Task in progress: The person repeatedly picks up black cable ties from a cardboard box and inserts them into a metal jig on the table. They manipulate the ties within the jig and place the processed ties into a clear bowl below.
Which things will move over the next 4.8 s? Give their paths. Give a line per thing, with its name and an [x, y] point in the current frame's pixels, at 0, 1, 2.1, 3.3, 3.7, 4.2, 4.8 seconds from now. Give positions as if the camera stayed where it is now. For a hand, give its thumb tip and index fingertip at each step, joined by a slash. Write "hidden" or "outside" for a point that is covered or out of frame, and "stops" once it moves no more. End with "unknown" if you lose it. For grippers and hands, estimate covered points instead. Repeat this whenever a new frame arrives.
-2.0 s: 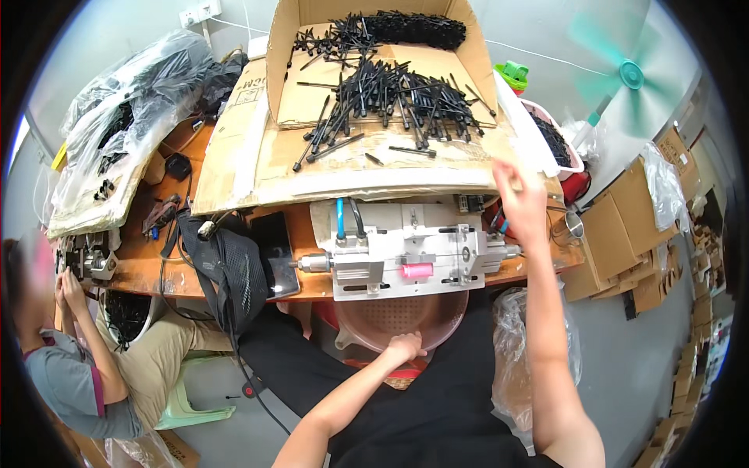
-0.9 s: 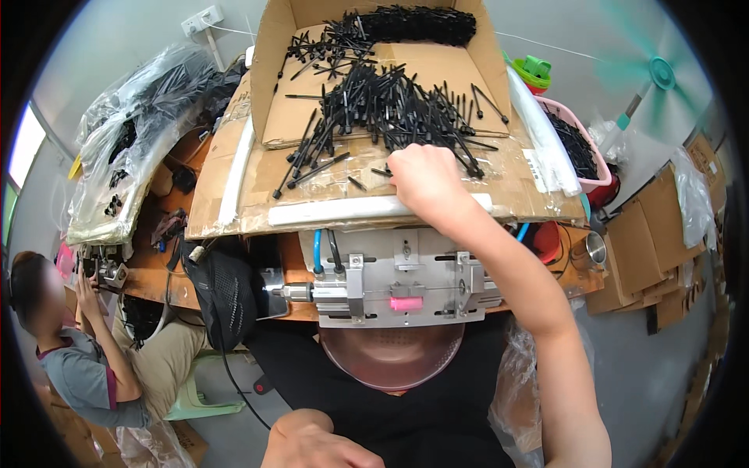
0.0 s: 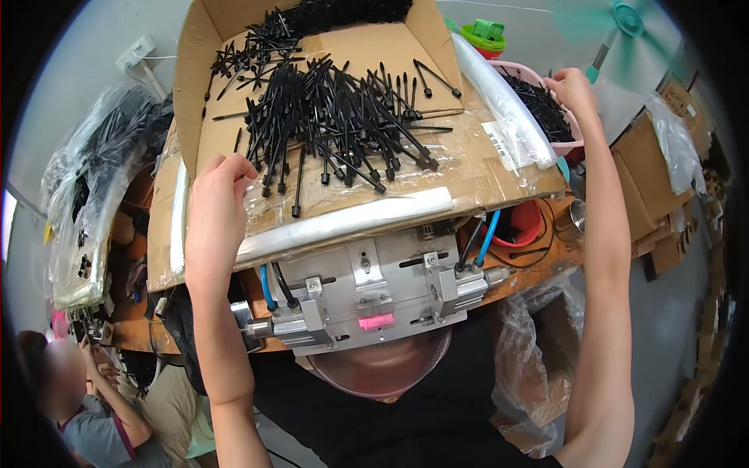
black cable tie: [238, 145] [373, 302] [375, 321] hidden hidden hidden hidden
black cable tie: [549, 80] [488, 155] [397, 322] hidden hidden hidden hidden
black cable tie: hidden hidden hidden hidden hidden [297, 184] [256, 205]
left hand: [237, 181]/[243, 174] [384, 356]/[377, 315] [367, 370]/[352, 322] [163, 362]/[154, 360] [165, 350]/[134, 335] [262, 271]/[262, 253] [264, 237]/[258, 212]
right hand: [545, 76]/[554, 75] [552, 167]/[515, 145] [403, 358]/[400, 326] [439, 343]/[437, 306] [434, 343]/[427, 317] [438, 233]/[437, 224] [398, 83]/[383, 60]

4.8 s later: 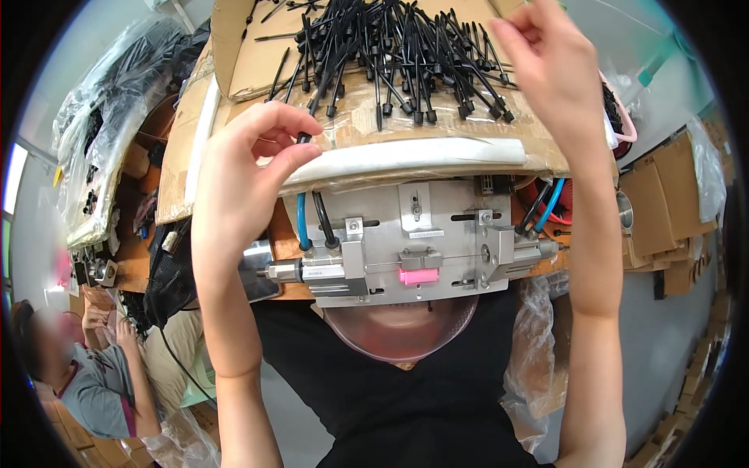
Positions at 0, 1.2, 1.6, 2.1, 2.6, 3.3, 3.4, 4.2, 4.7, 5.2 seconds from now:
black cable tie: [311, 119] [424, 291] hidden hidden hidden hidden hidden hidden hidden hidden
black cable tie: hidden [330, 100] [330, 100] [300, 105] [422, 256] [415, 310] [415, 310] hidden hidden hidden
black cable tie: hidden hidden hidden hidden [601, 140] [429, 275] [430, 275] [421, 280] hidden hidden
black cable tie: hidden hidden hidden [326, 108] [326, 108] [326, 108] [326, 108] [334, 89] [323, 123] [427, 255]
black cable tie: hidden hidden hidden hidden hidden hidden hidden hidden [479, 103] [603, 123]
left hand: [314, 159]/[311, 129] [385, 324]/[366, 270] [313, 189]/[312, 145] [300, 142]/[302, 123] [413, 319]/[425, 273] [383, 311]/[381, 248] [380, 312]/[377, 250] [355, 143]/[355, 121] [303, 182]/[307, 156] [412, 319]/[429, 272]
right hand: [502, 21]/outside [431, 316]/[432, 280] [449, 269]/[444, 230] [464, 6]/[442, 2] [653, 220]/[624, 152] [430, 314]/[430, 275] [429, 314]/[428, 275] [459, 259]/[466, 224] [501, 117]/[502, 106] [595, 152]/[587, 114]

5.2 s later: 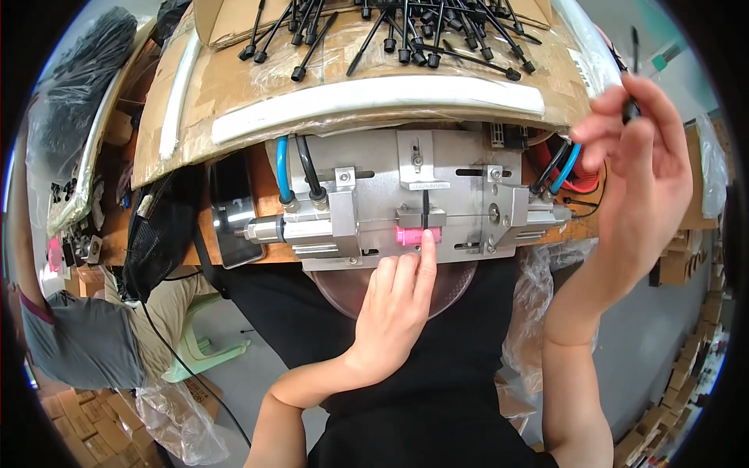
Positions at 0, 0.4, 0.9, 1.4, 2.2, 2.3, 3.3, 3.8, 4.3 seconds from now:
black cable tie: [633, 76] [477, 228] [423, 236] hidden hidden hidden hidden hidden hidden
black cable tie: [314, 47] [314, 47] [312, 75] [418, 215] hidden hidden hidden hidden hidden
black cable tie: [477, 62] [477, 62] [477, 62] [454, 143] [422, 234] [425, 235] hidden hidden hidden
black cable tie: hidden hidden hidden hidden [316, 50] [318, 86] [421, 238] hidden hidden
black cable tie: hidden hidden hidden hidden hidden hidden [437, 244] [422, 235] hidden
black cable tie: hidden hidden hidden hidden hidden hidden [411, 48] [386, 173] [422, 214]
left hand: [407, 285]/[427, 232] [412, 277]/[419, 212] [302, 128]/[308, 89] [414, 281]/[422, 231] [311, 83]/[331, 24] [319, 130]/[331, 47] [410, 53]/[411, 39] [380, 268]/[397, 211] [402, 293]/[422, 229]
right hand: [627, 104]/[615, 65] [454, 278]/[475, 238] [430, 275]/[424, 235] [535, 49]/[533, 32] [419, 277]/[422, 238] [426, 280]/[428, 240] [427, 288]/[434, 249] [422, 286]/[429, 238] [474, 279]/[497, 232]

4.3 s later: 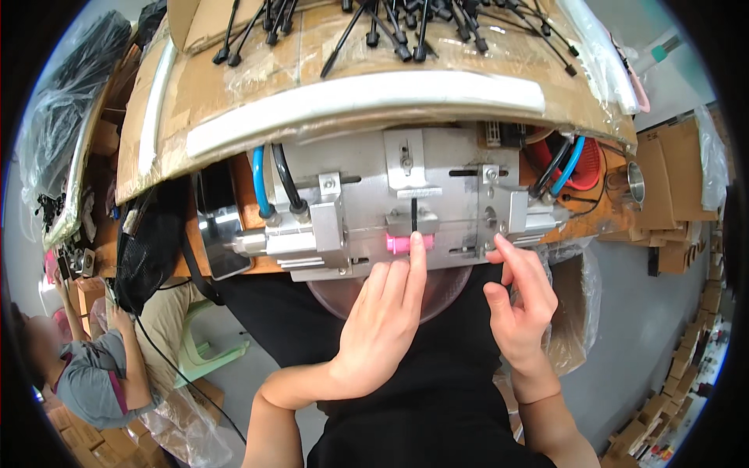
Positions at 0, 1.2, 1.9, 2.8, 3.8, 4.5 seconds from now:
black cable tie: hidden [401, 216] [421, 238] hidden hidden hidden
black cable tie: hidden outside [448, 241] [414, 242] hidden hidden
black cable tie: hidden hidden hidden [265, 101] [411, 242] hidden
black cable tie: hidden hidden hidden [453, 18] [450, 247] [407, 243]
black cable tie: hidden hidden hidden hidden [334, 40] [291, 68]
left hand: [396, 301]/[415, 235] [391, 295]/[394, 236] [377, 164]/[413, 86] [302, 154]/[295, 128] [376, 245]/[390, 174] [242, 119]/[250, 99]
right hand: [471, 286]/[494, 238] [611, 20]/[587, 9] [437, 288]/[448, 246] [482, 27]/[471, 4] [434, 295]/[449, 251] [504, 109]/[503, 84]

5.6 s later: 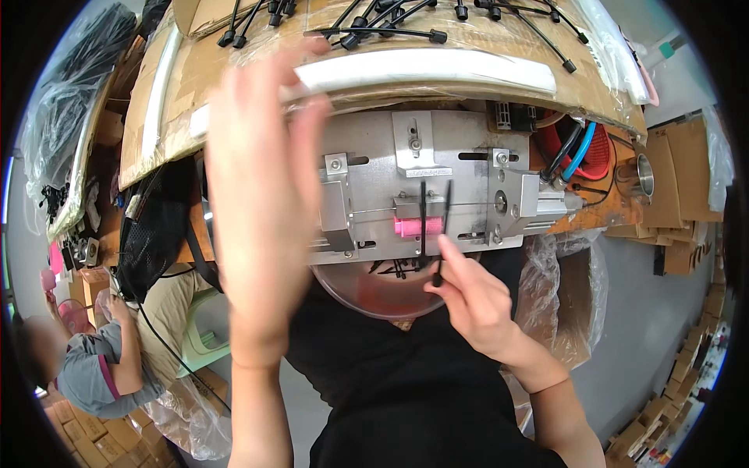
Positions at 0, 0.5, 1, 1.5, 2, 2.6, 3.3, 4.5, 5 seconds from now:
black cable tie: [444, 232] [425, 232] [405, 230] hidden hidden hidden hidden hidden hidden
black cable tie: [341, 19] [300, 24] [253, 111] [418, 203] hidden hidden hidden hidden hidden
black cable tie: hidden hidden hidden [593, 18] [418, 227] hidden hidden hidden hidden
black cable tie: hidden hidden hidden [367, 15] [370, 13] [406, 205] [415, 238] hidden hidden
black cable tie: [543, 40] [543, 40] [543, 40] [543, 40] [543, 40] [530, 22] [446, 228] hidden hidden
black cable tie: hidden hidden hidden hidden hidden hidden hidden [417, 206] [415, 226]
black cable tie: hidden hidden hidden hidden hidden hidden hidden outside [479, 220]
black cable tie: hidden hidden hidden hidden hidden hidden [511, 41] [511, 41] [435, 30]
left hand: [306, 117]/[318, 49] [280, 49]/[286, 7] [292, 223]/[258, 128] [410, 274]/[421, 220] [339, 39]/[346, 23] [393, 284]/[408, 234] [363, 8]/outside [405, 283]/[421, 227] [387, 39]/[394, 29]
right hand: [434, 280]/[444, 232] [420, 279]/[422, 234] [453, 151]/[443, 101] [589, 69]/[577, 32] [423, 275]/[420, 236] [562, 45]/[556, 16] [428, 287]/[439, 245] [537, 17]/[534, 3] [447, 274]/[468, 248]

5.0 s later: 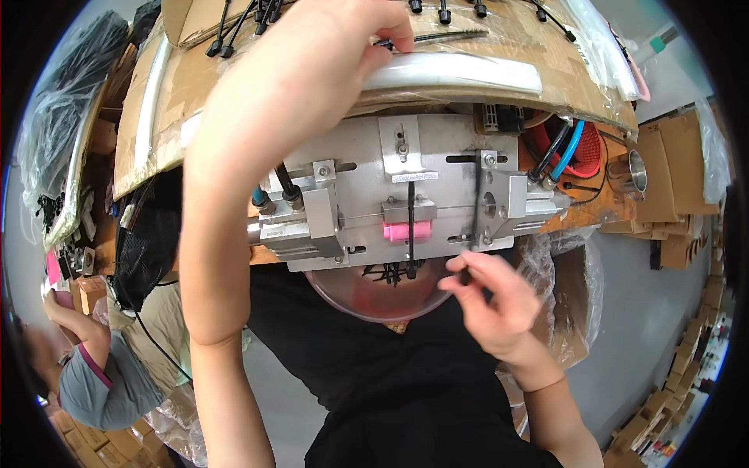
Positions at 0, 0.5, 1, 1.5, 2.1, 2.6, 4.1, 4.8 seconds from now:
stainless steel mug: [628, 173] [628, 173] [628, 173] [628, 173] [623, 189] [583, 365] [645, 202] [639, 178]
black cable tie: [474, 222] [413, 230] hidden hidden hidden hidden hidden hidden
black cable tie: [431, 36] [408, 54] [408, 208] hidden hidden hidden hidden hidden
black cable tie: hidden hidden hidden hidden hidden hidden outside [180, 114]
left hand: [384, 46]/[391, 36] [373, 131]/[389, 111] [401, 283]/[414, 229] [441, 318]/[480, 272] unknown
right hand: [443, 276]/[463, 249] [404, 278]/[409, 234] [459, 282]/[478, 237] [654, 197]/[656, 196] [636, 217]/[634, 224] [625, 376]/[613, 363] [653, 237]/[646, 249] [661, 184]/[659, 177]

